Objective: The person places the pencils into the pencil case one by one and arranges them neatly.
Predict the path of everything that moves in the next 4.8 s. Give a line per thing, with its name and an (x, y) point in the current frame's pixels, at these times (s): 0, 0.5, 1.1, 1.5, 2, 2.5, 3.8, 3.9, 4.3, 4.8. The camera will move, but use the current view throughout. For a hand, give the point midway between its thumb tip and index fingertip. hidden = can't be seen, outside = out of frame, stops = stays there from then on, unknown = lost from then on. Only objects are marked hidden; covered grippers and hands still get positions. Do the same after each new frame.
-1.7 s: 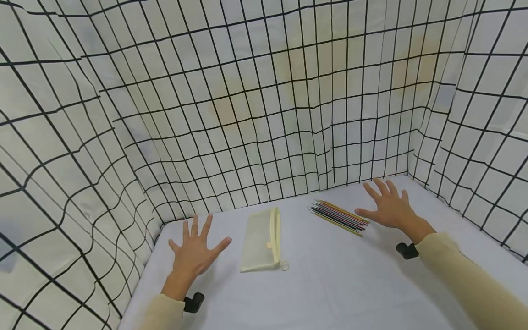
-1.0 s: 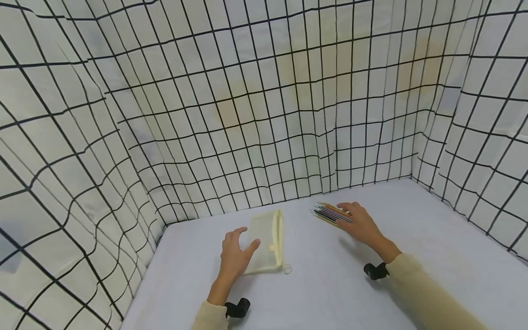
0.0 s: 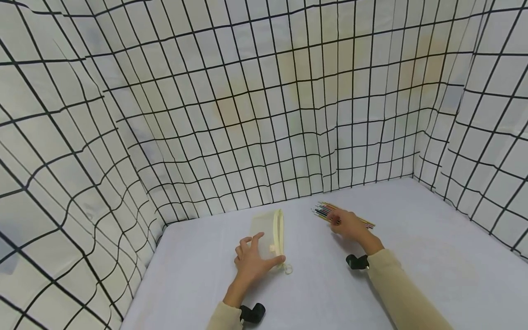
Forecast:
yellow-green pencil: (325, 219) (325, 219) (333, 228) (332, 230) (331, 233) (322, 240) (296, 247) (294, 247) (286, 245) (279, 245)
right hand: (319, 223) (323, 222) (325, 226) (325, 228) (317, 227) (308, 227) (287, 235) (285, 235) (274, 232) (269, 230)

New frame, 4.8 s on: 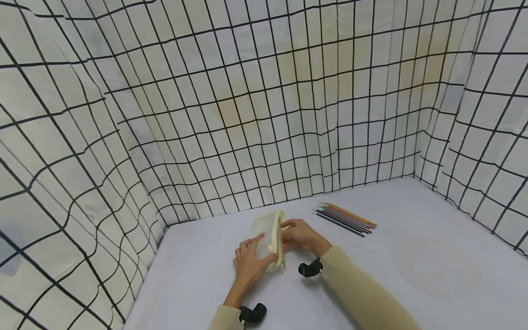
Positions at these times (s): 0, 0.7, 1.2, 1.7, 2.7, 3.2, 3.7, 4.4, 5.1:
right hand: (270, 231) (268, 232) (277, 229) (296, 224) (322, 212) (326, 217) (327, 222) stops

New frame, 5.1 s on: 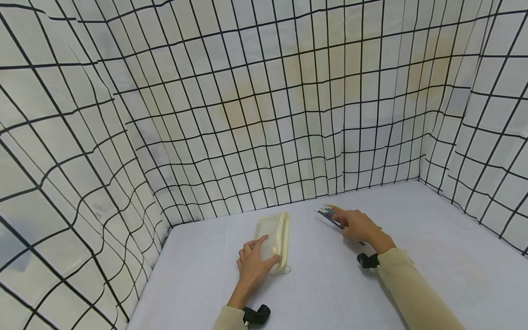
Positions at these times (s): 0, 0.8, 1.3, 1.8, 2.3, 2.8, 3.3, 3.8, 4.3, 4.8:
dark green pencil: (340, 227) (337, 226) (331, 227) (322, 231) (310, 240) (297, 244) (287, 245) (283, 245) (258, 234) (258, 234)
right hand: (328, 225) (323, 220) (319, 221) (311, 225) (298, 234) (286, 237) (276, 234) (271, 235) (272, 238) (282, 233)

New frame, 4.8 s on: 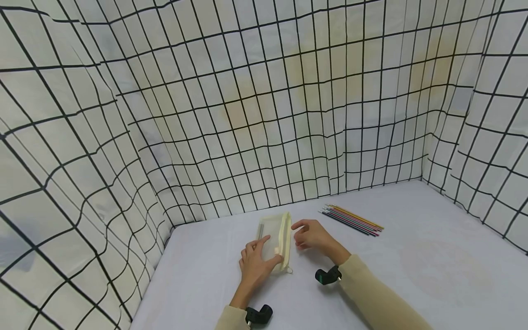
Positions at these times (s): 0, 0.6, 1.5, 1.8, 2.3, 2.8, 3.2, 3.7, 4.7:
dark brown pencil: (346, 224) (346, 224) (346, 224) (346, 224) (342, 225) (342, 227) (342, 226) (341, 226) (328, 224)
right hand: (284, 233) (299, 224) (325, 218) (329, 219) (330, 219) (328, 221) (328, 222) (330, 222) (316, 218)

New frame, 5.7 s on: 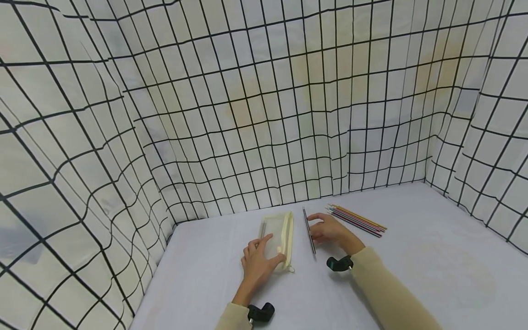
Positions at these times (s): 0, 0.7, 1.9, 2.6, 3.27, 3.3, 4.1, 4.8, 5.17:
dark brown pencil: (309, 231) (300, 240) (289, 244) (268, 232) stops
right hand: (298, 226) (290, 234) (278, 234) (280, 233) (286, 231) (287, 231) (305, 228) (325, 220) (332, 218)

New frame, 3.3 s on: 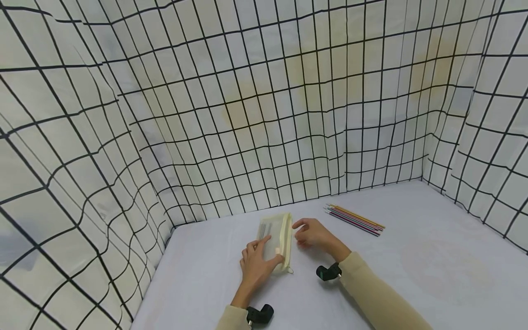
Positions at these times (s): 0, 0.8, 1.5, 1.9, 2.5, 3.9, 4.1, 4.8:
dark blue pencil: (354, 225) (354, 225) (354, 225) (354, 225) (347, 225) (346, 227) (340, 226) (325, 226)
right hand: (285, 232) (303, 229) (323, 220) (330, 218) (332, 218) (328, 220) (323, 218) (311, 215)

